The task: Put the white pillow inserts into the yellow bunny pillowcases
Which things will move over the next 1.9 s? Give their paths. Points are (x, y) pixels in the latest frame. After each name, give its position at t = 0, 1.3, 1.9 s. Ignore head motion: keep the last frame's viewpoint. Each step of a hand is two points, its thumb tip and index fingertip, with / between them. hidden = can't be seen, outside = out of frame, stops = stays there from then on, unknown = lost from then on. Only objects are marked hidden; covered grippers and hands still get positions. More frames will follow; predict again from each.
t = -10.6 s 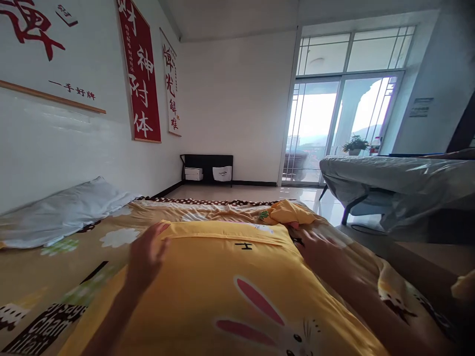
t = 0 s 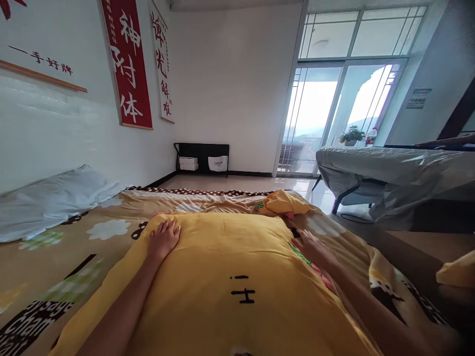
left hand: (179, 227)/(175, 221) (170, 252)/(172, 238) (202, 260)/(206, 242)
right hand: (288, 236)/(290, 232) (331, 315)/(311, 291) (230, 258)/(227, 243)

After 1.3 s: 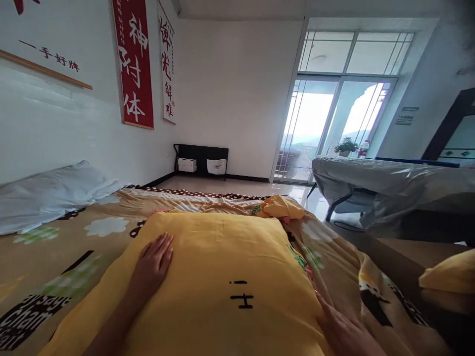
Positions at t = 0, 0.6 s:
left hand: (170, 250)/(172, 236) (202, 259)/(205, 241)
right hand: (323, 314)/(305, 292) (229, 258)/(226, 243)

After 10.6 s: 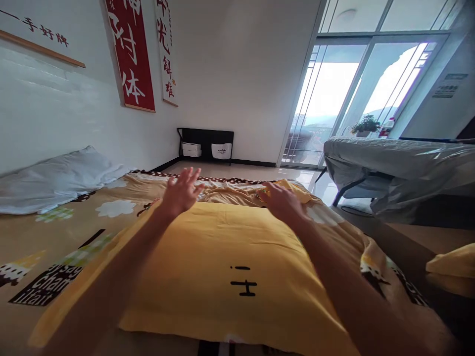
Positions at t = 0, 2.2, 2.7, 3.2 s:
stuffed yellow bunny pillow: (215, 272) (209, 159) (209, 180) (209, 180)
empty yellow bunny pillowcase: (297, 191) (297, 191) (297, 191) (266, 188)
right hand: (259, 196)/(261, 193) (263, 174)/(266, 171) (253, 193)/(255, 190) (283, 206)/(281, 205)

